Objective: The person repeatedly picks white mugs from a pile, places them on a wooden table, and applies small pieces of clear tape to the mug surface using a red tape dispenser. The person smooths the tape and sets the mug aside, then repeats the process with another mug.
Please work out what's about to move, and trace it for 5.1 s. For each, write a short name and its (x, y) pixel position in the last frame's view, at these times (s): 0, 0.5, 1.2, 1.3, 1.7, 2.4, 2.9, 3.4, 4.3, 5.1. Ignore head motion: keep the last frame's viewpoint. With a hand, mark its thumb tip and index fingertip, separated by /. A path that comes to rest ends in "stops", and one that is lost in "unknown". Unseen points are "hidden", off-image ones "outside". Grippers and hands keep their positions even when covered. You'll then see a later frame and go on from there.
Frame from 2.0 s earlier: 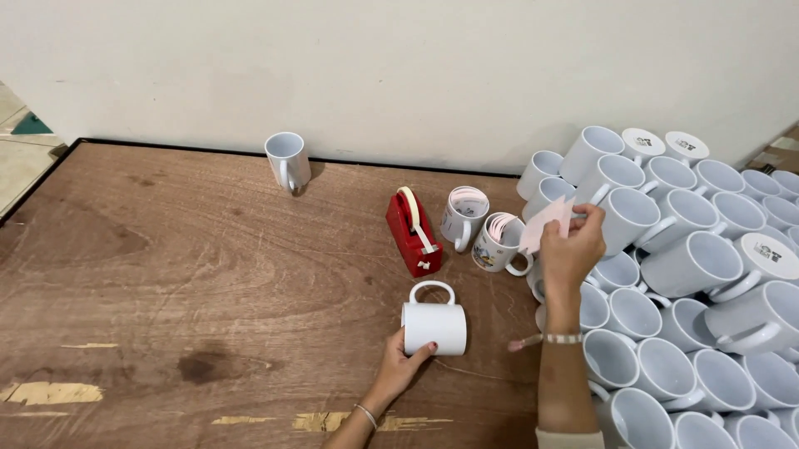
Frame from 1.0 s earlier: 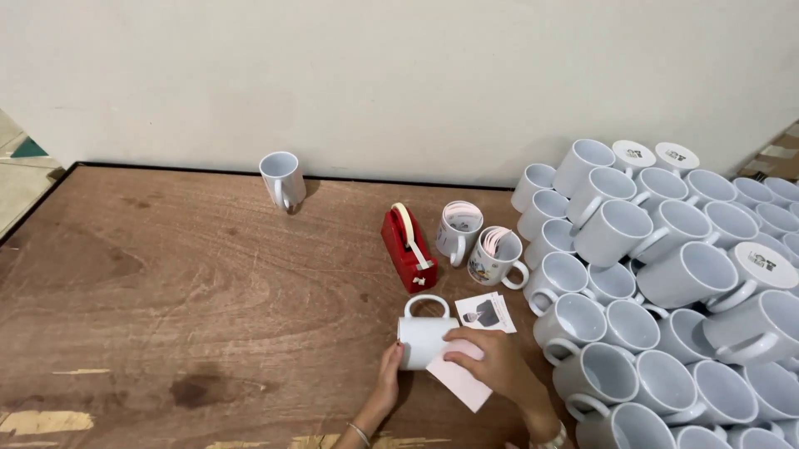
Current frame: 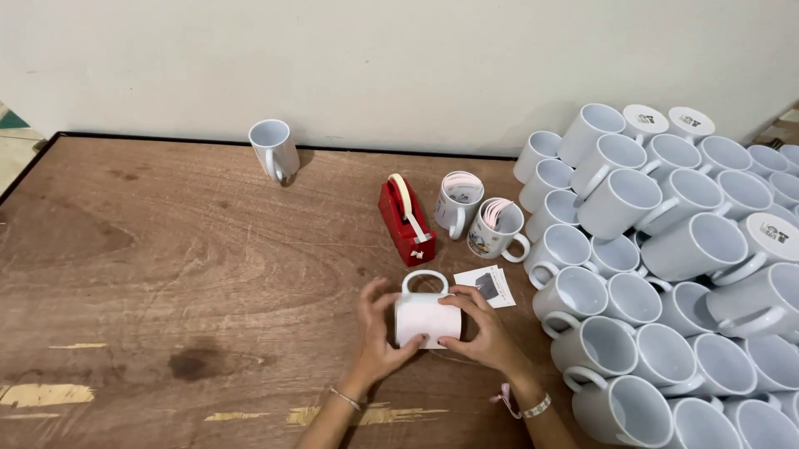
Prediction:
white mug: (427, 317) (428, 317) (428, 317) (427, 317) (427, 316) (386, 289) stops
pale pink transfer sheet: (428, 323) (428, 322) (429, 322) (428, 322) (428, 321) (387, 292) stops
small piece of tape: hidden hidden hidden hidden hidden hidden hidden hidden (432, 247) (412, 274)
left hand: (426, 336)/(400, 294) (430, 340)/(427, 306) (433, 344)/(428, 310) (432, 344)/(428, 310) (433, 342)/(426, 306) (395, 313)/(383, 283) stops
right hand: (439, 341)/(438, 304) (448, 346)/(450, 305) (460, 331)/(462, 314) (459, 331)/(461, 314) (465, 325)/(458, 311) (416, 290)/(416, 275) (421, 292)/(414, 276) (429, 235)/(431, 231) (435, 251)/(436, 253) (414, 281)/(413, 275)

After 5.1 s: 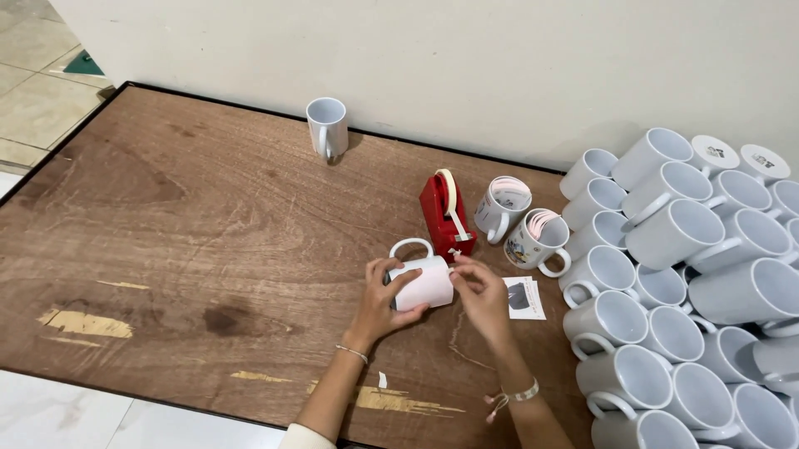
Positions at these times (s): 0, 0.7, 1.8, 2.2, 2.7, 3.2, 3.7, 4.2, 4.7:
white mug: (419, 282) (420, 281) (420, 280) (416, 271) (417, 269) stops
pale pink transfer sheet: (422, 286) (420, 284) (420, 281) (415, 271) (418, 269) (416, 261) (414, 256) (414, 253) (418, 259)
left hand: (426, 305)/(419, 272) (425, 306)/(419, 272) (424, 302)/(412, 261) (421, 292)/(409, 287) (420, 290)/(405, 281) (421, 277)/(407, 274) (417, 283)/(413, 265) (409, 268)/(411, 263) (415, 274)/(409, 268)
right hand: (452, 275)/(452, 270) (428, 270)/(434, 256) (422, 291)/(421, 266) (418, 279)/(420, 256) (458, 269)/(460, 257) (443, 278)/(448, 267) (430, 272)/(427, 261) (437, 258)/(435, 260) (437, 278)/(449, 259)

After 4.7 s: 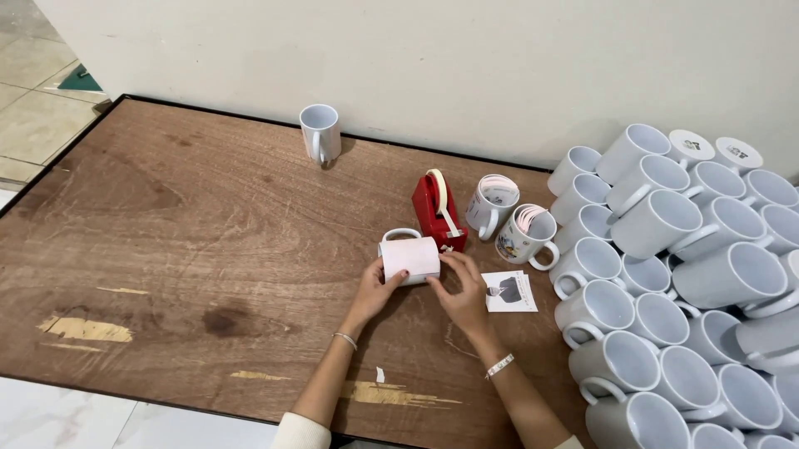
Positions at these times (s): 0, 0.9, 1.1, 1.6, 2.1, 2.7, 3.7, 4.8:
left hand: (408, 272)/(402, 266) (418, 284)/(383, 250) (396, 265)/(398, 261) (397, 264)/(394, 263) (405, 291)/(369, 251) (410, 277)/(403, 263) (409, 282)/(403, 276) (410, 279)/(403, 274)
right hand: (429, 275)/(440, 256) (430, 264)/(422, 255) (428, 263)/(420, 255) (426, 266)/(422, 255) (430, 275)/(422, 260) (437, 274)/(440, 255) (455, 229)/(457, 226) (463, 257)/(462, 257)

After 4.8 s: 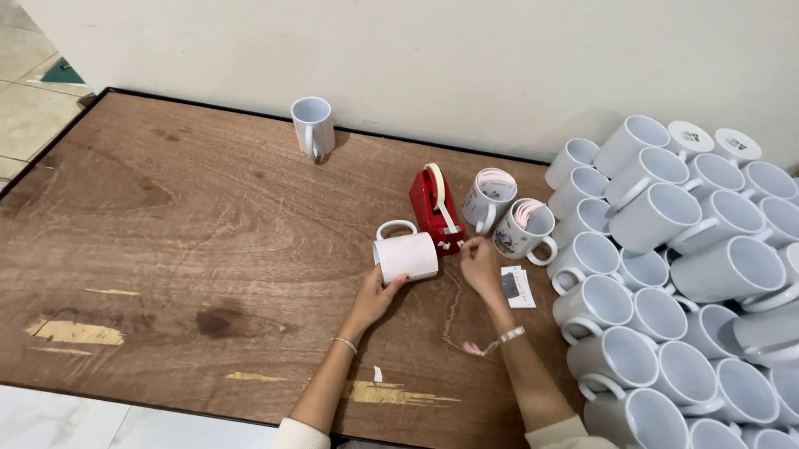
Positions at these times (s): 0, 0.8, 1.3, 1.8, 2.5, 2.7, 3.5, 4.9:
small piece of tape: (459, 244) (413, 275) hidden hidden hidden hidden hidden hidden
left hand: (408, 276)/(402, 270) (408, 274)/(401, 270) (408, 270)/(403, 267) (407, 269)/(403, 263) (406, 268)/(402, 265) (408, 270)/(402, 266) (404, 271)/(401, 266) (423, 311)/(424, 282)
right hand: (462, 252)/(460, 253) (415, 272)/(417, 271) (411, 261)/(434, 236) (413, 273)/(433, 239) (411, 274)/(434, 237) (411, 276)/(433, 238) (426, 272)/(433, 243) (418, 286)/(433, 242)

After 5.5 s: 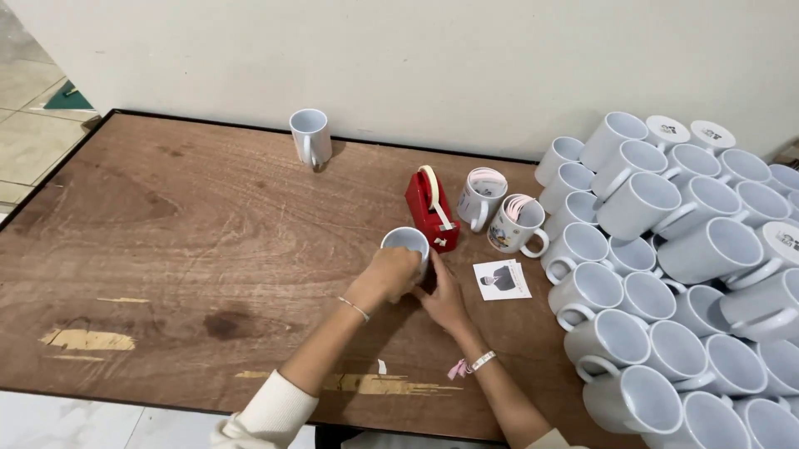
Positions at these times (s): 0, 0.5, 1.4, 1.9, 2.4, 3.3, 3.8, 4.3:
white mug: (404, 253) (430, 278) (426, 284) (426, 284) (428, 283) (433, 286) stops
left hand: (409, 277)/(409, 271) (383, 255)/(393, 264) (413, 288)/(414, 274) (415, 288)/(416, 277) (413, 287)/(417, 275) (436, 286)/(406, 253) (442, 290)/(426, 265) (444, 289)/(428, 264)
right hand: (410, 287)/(427, 243) (458, 244)/(443, 272) (490, 202)/(487, 199) (477, 181)/(477, 175) (462, 245)/(455, 240) (444, 292)/(442, 264) (474, 287)/(475, 254) (476, 287)/(479, 253)

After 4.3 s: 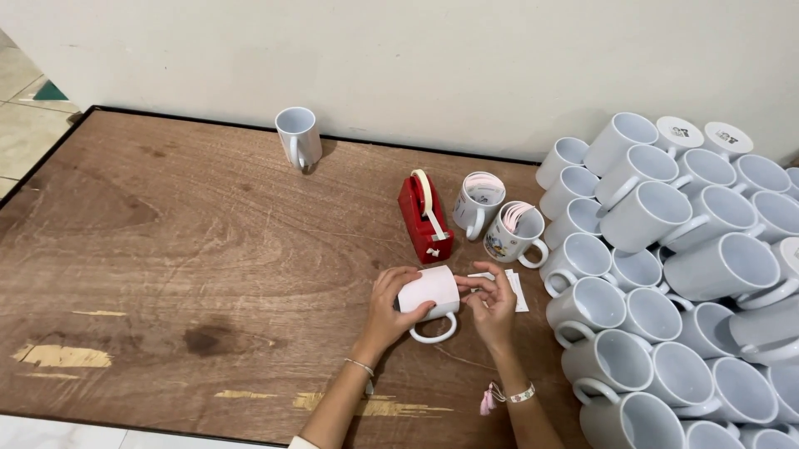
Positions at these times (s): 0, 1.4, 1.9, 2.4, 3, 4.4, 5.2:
pale pink transfer sheet: (427, 289) (425, 289) (426, 291) (427, 295) (428, 304) (423, 307) (416, 304)
small piece of tape: hidden hidden hidden (455, 237) (427, 271) hidden hidden
left hand: (436, 303)/(420, 276) (433, 303)/(418, 277) (432, 304)/(418, 278) (434, 311)/(419, 284) (435, 318)/(425, 291) (436, 320)/(424, 291) (435, 319)/(414, 287)
right hand: (471, 299)/(475, 264) (447, 234)/(447, 237) (446, 246)/(449, 251) (458, 245)/(460, 252) (431, 277)/(431, 265) (438, 286)/(424, 281) (431, 283)/(426, 283)

